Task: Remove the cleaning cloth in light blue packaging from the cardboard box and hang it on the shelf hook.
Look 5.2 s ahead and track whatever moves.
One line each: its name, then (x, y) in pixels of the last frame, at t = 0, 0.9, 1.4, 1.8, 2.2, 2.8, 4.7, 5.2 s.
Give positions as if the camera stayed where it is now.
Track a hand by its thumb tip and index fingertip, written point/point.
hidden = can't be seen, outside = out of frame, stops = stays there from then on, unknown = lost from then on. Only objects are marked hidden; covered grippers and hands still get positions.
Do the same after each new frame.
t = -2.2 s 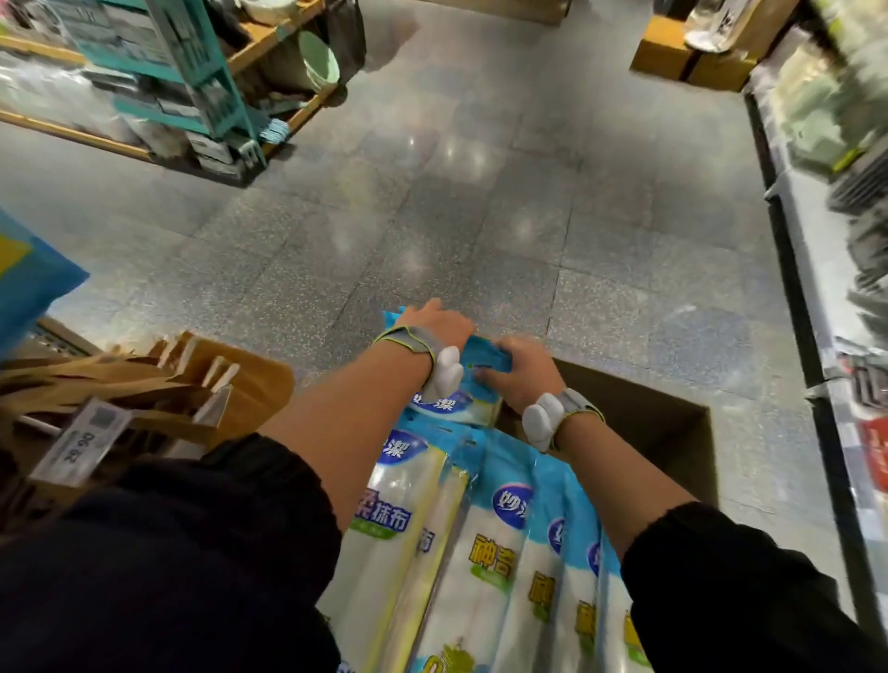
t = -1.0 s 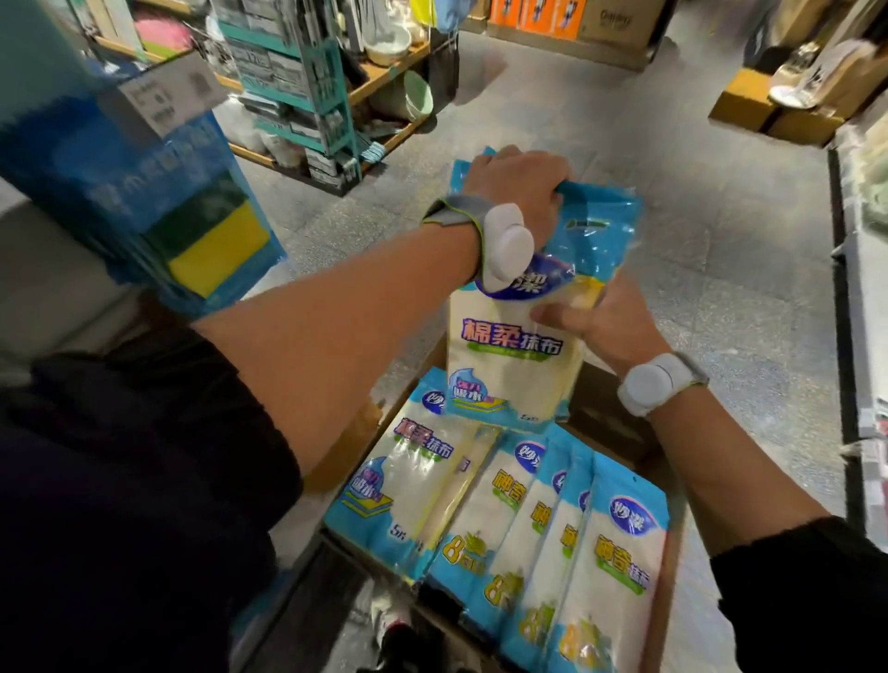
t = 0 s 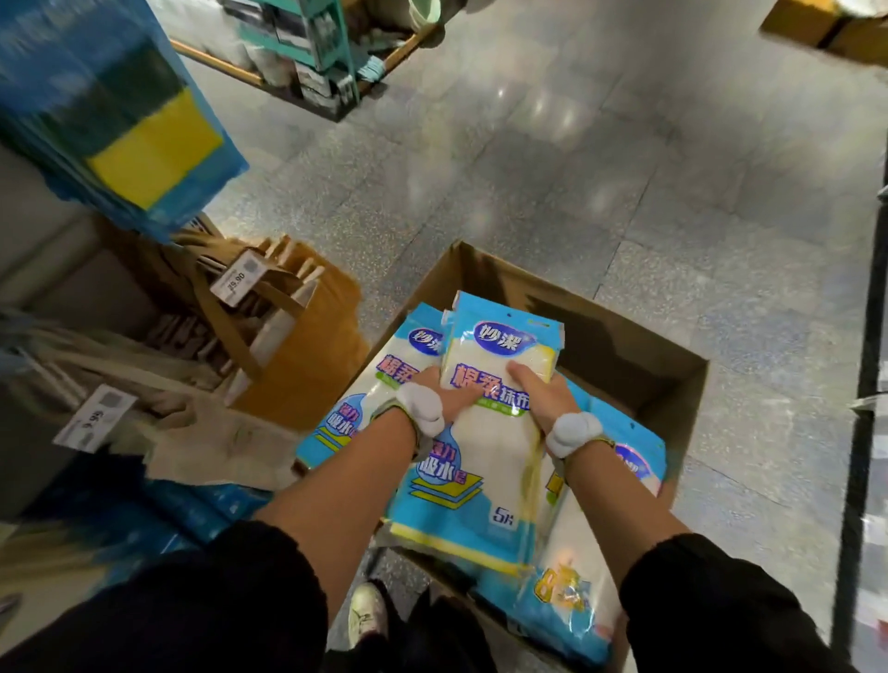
light blue cloth pack with pink lettering: (479, 430) (375, 435) (147, 617) outside outside outside outside hidden
light blue cloth pack with pink lettering: hidden (324, 403) (189, 528) (77, 656) outside outside (130, 587) (64, 543)
left hand: (485, 391)/(457, 386) (315, 306)/(329, 316) outside/(8, 508) outside outside outside outside outside
right hand: (502, 363)/(509, 368) (376, 325)/(372, 328) (126, 443)/(159, 427) outside (6, 657)/(46, 649) outside outside outside

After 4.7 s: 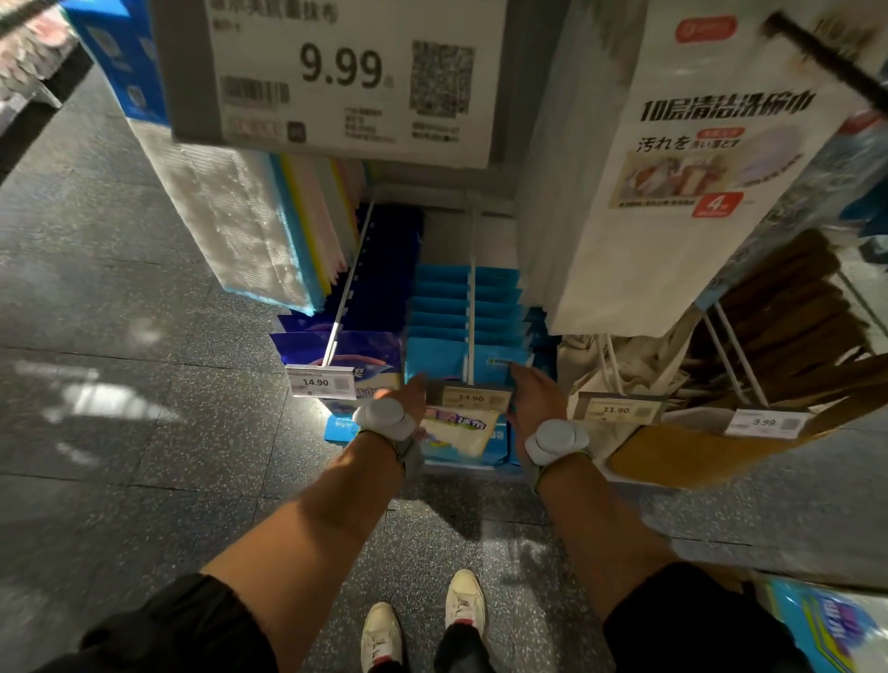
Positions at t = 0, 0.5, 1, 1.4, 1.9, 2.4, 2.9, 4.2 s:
light blue cloth pack with pink lettering: (461, 419) (466, 351) (462, 351) (447, 347) stops
light blue cloth pack with pink lettering: outside outside outside outside outside outside outside (633, 595)
left hand: (428, 371)/(429, 396) (454, 339)/(460, 349) (435, 394)/(441, 395) (496, 468)/(503, 489) (881, 668)/outside outside outside (778, 488)/(732, 468)
right hand: (510, 367)/(507, 373) (516, 326)/(510, 320) (525, 333)/(501, 335) (576, 399)/(548, 401) outside outside outside (828, 525)/(787, 506)

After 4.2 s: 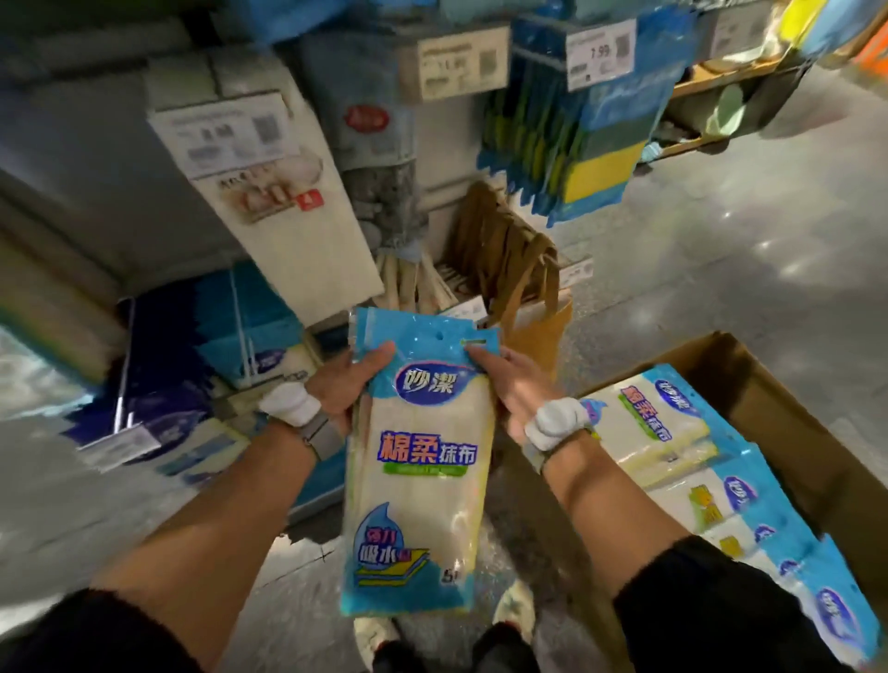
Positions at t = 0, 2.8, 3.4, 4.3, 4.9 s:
light blue cloth pack with pink lettering: (419, 465) (316, 428) (319, 428) (298, 398) (291, 405)
left hand: (403, 342)/(409, 348) (231, 406)/(223, 411) (221, 395)/(236, 409) (242, 413)/(261, 425) (274, 411)/(294, 417)
right hand: (467, 352)/(460, 355) (296, 368)/(298, 380) (294, 370)/(300, 375) (254, 332)/(274, 334) (366, 334)/(352, 342)

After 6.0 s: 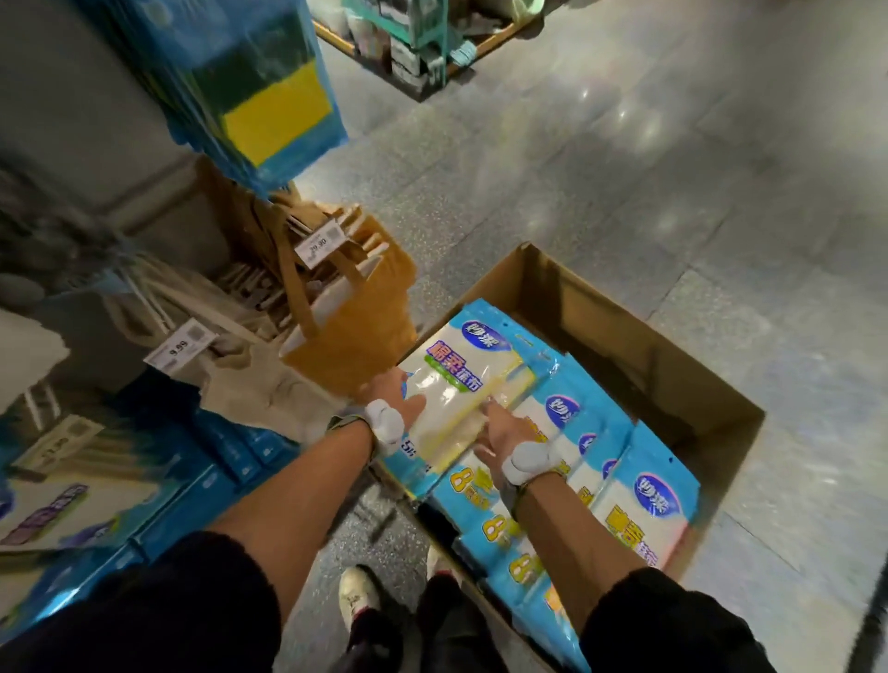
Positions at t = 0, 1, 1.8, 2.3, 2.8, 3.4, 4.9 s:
light blue cloth pack with pink lettering: (444, 389) (451, 399) (465, 391) (411, 378) (299, 433) (132, 599) (45, 569)
light blue cloth pack with pink lettering: (486, 409) hidden hidden hidden (178, 433) outside outside
left hand: (423, 400)/(406, 385) (433, 393)/(406, 392) (414, 343)/(416, 354) (343, 308)/(371, 324) (185, 395)/(230, 387) outside/(8, 569) outside
right hand: (484, 411)/(478, 423) (456, 370)/(463, 381) (476, 380)/(475, 375) (438, 342)/(452, 345) (283, 414)/(288, 390) outside/(54, 464) outside/(10, 509)

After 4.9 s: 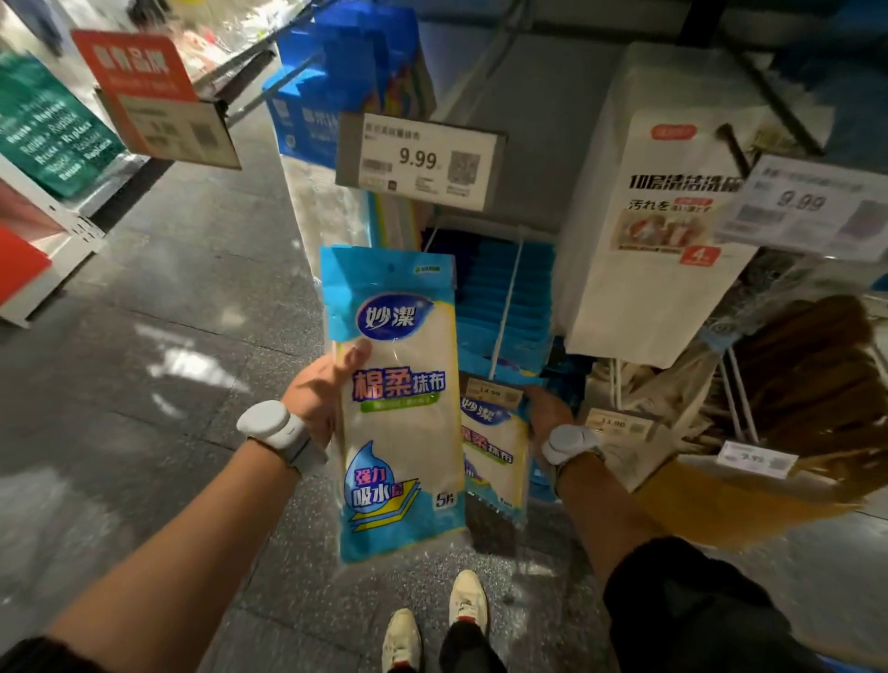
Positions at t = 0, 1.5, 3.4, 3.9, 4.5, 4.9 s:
light blue cloth pack with pink lettering: (395, 402) (397, 439) (482, 440) (490, 432) (485, 390) (510, 417)
light blue cloth pack with yellow lettering: hidden hidden (380, 387) (383, 379) (395, 390) (425, 426)
left hand: (374, 342)/(392, 336) (382, 375)/(395, 367) (352, 312)/(363, 338) (357, 314)/(369, 337) (372, 322)/(378, 345) (409, 367)/(416, 373)
right hand: (524, 394)/(520, 398) (432, 307)/(450, 353) (513, 386)/(505, 396) (515, 394)/(508, 398) (518, 354)/(520, 355) (518, 347)/(527, 352)

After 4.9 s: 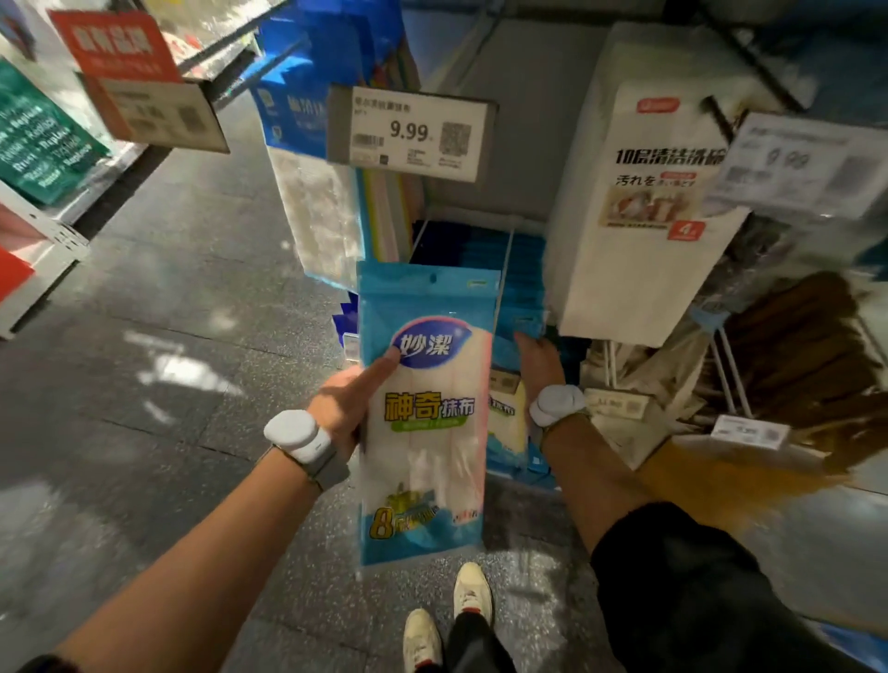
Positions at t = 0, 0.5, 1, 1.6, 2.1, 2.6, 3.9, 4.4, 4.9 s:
light blue cloth pack with pink lettering: (508, 402) hidden hidden (476, 378) stops
light blue cloth pack with yellow lettering: (423, 413) (496, 488) (607, 515) (625, 462) (614, 445) (622, 370) hidden hidden hidden
light blue cloth pack with yellow lettering: hidden hidden (521, 485) (528, 442) (535, 470) (578, 521) (597, 375) (616, 367) (662, 384)
left hand: (405, 354)/(412, 361) (483, 421)/(495, 417) (577, 374)/(563, 369) (523, 343)/(534, 342) (557, 387)/(529, 381) (573, 430)/(577, 432) (558, 359)/(579, 380) (542, 408)/(565, 427) (701, 440)/(723, 467)
right hand: (513, 334)/(522, 340) (551, 348)/(541, 346) (670, 403)/(652, 406) (649, 409)/(633, 417) (642, 382)/(623, 394) (664, 411)/(632, 423) (642, 369)/(631, 371) (667, 347)/(651, 358) (844, 450)/(809, 445)

